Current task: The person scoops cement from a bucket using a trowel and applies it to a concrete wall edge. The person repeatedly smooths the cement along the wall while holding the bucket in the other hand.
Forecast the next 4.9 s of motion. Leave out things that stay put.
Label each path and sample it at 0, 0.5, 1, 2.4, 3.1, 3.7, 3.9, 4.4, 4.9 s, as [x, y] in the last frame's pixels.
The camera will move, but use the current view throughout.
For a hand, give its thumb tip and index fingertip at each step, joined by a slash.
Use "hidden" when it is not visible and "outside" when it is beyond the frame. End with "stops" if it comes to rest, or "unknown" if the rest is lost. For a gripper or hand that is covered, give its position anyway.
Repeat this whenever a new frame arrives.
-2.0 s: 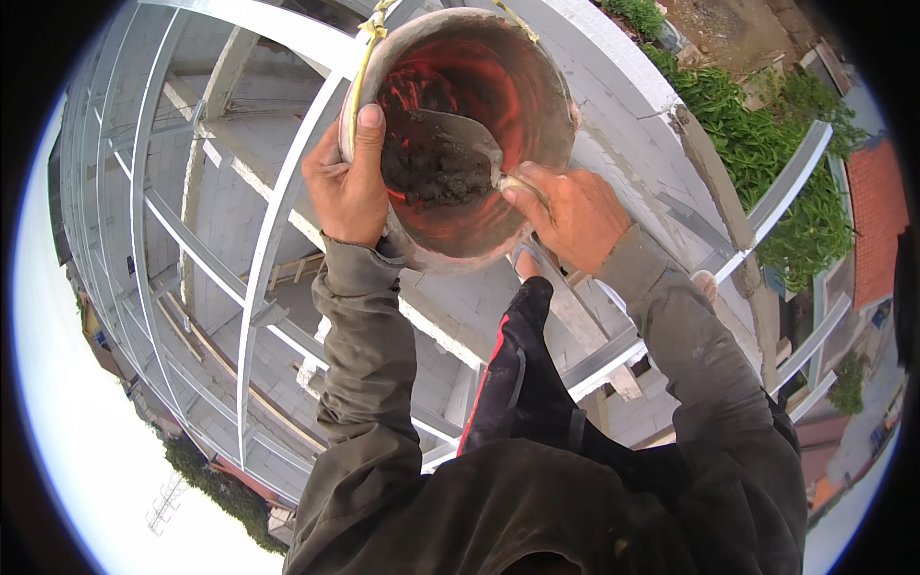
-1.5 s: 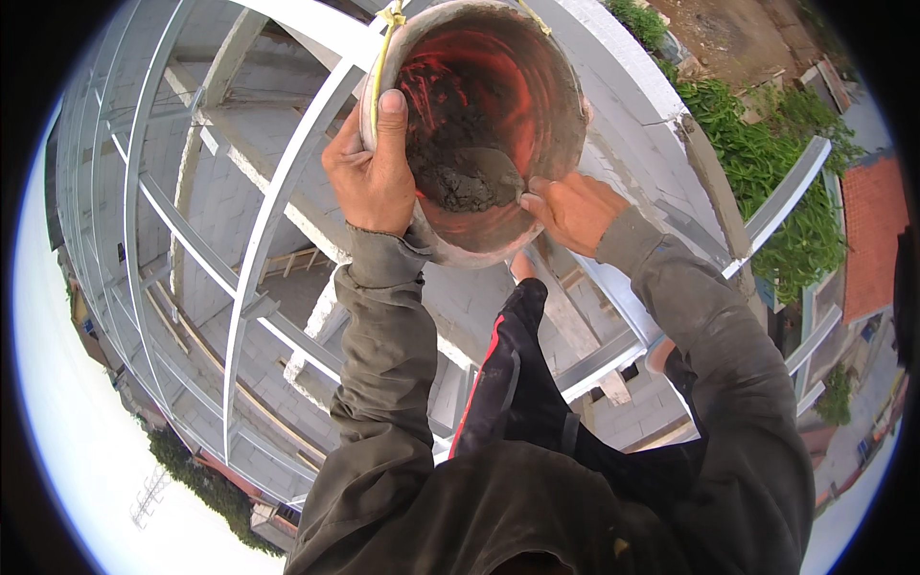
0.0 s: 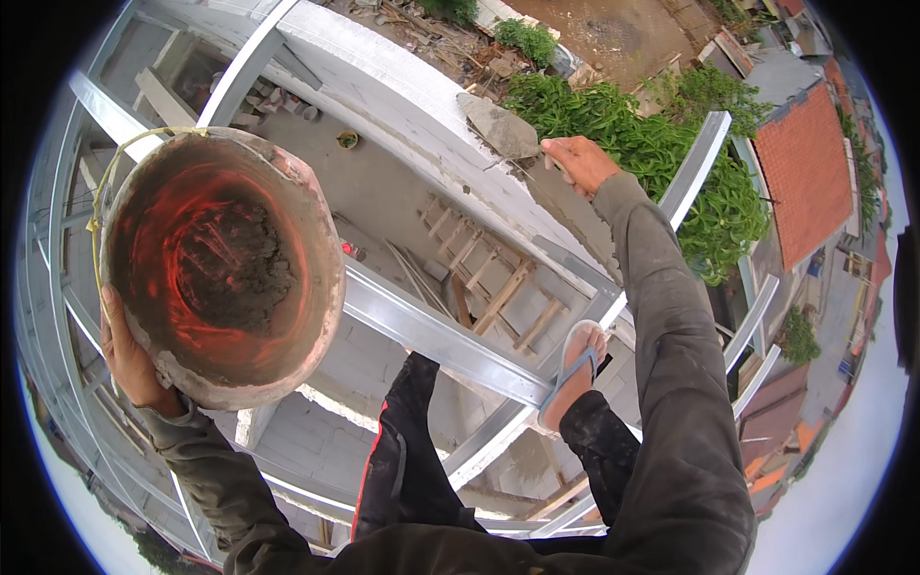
cement-stained red bucket with yellow handle: [223, 267] [226, 269] [231, 265] [222, 274] [228, 261] [216, 281] [222, 293] [208, 300] [223, 269]
metal trowel with wooden handle: [509, 132] [558, 192] [574, 196] [568, 106] [577, 211] [262, 184] [263, 185] [260, 330] [393, 189]
left hand: [105, 292]/[122, 269] [108, 295]/[122, 272] [115, 285]/[129, 265] [113, 305]/[125, 286] [111, 279]/[121, 260] [151, 261]/[163, 227] [165, 283]/[172, 246] [128, 319]/[156, 299] [120, 295]/[139, 264]
right hand: [546, 141]/[552, 167] [592, 218]/[600, 218] [585, 241]/[596, 232] [570, 150]/[574, 161] [592, 243]/[604, 234] [334, 230]/[322, 201] [333, 238]/[327, 211] [299, 360]/[315, 340] [452, 271]/[444, 249]

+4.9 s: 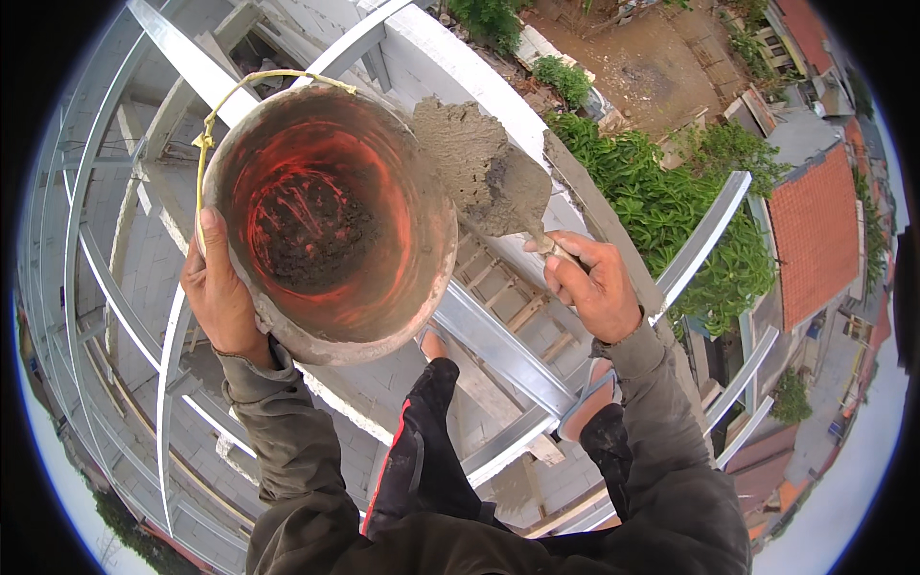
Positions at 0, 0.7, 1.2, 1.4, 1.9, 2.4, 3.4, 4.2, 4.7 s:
cement-stained red bucket with yellow handle: [329, 223] [327, 226] [327, 228] [321, 231] [324, 228] [362, 230] [310, 247] [272, 315] [365, 309]
metal trowel with wooden handle: [506, 191] [586, 127] [578, 194] [602, 208] [583, 225] [372, 168] [391, 257] [336, 317] [386, 368]
left hand: [207, 214]/[229, 194] [203, 214]/[222, 195] [202, 212]/[220, 195] [196, 217]/[217, 198] [203, 214]/[222, 196] [281, 199]/[286, 178] [324, 208]/[311, 173] [249, 368]/[259, 338] [333, 349]/[348, 342]
right hand: [548, 266]/[535, 250] [603, 157]/[597, 167] [602, 216]/[605, 223] [613, 240]/[620, 240] [579, 257]/[592, 257] [426, 222]/[416, 175] [437, 298]/[430, 263] [398, 380]/[387, 366] [444, 422]/[429, 408]

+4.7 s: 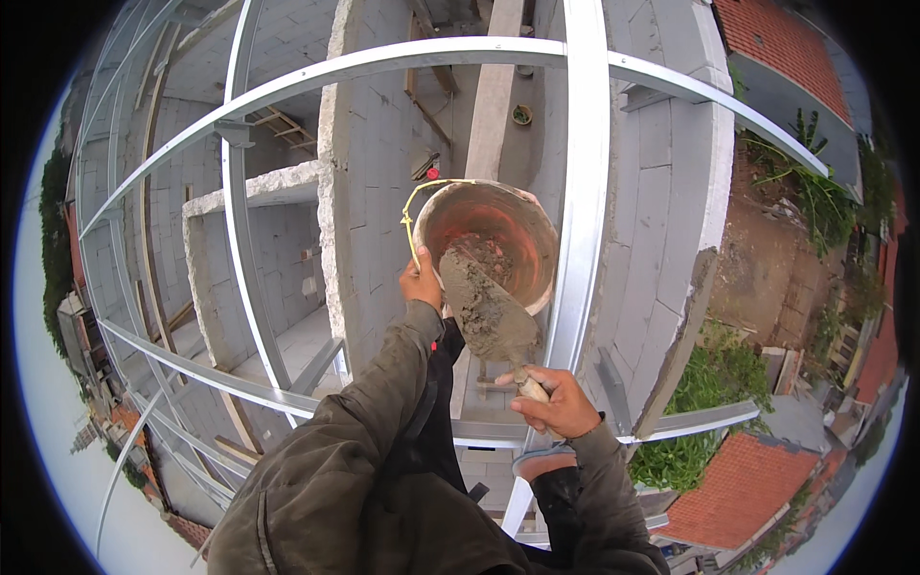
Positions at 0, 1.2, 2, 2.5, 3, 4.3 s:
cement-stained red bucket with yellow handle: [486, 247] [642, 291] stops
metal trowel with wooden handle: [497, 322] [674, 410] [678, 418] [680, 417] [684, 419] [684, 355]
left hand: [421, 246]/[431, 250] [671, 290]/[663, 292] [684, 280]/[673, 276] [682, 286]/[669, 281] [676, 310]/[664, 312] [660, 296]/[650, 285]
right hand: [511, 405]/[500, 382] [648, 460]/[644, 443] [648, 463]/[644, 448] [651, 460]/[647, 443] [653, 458]/[651, 441] [658, 387]/[671, 382]

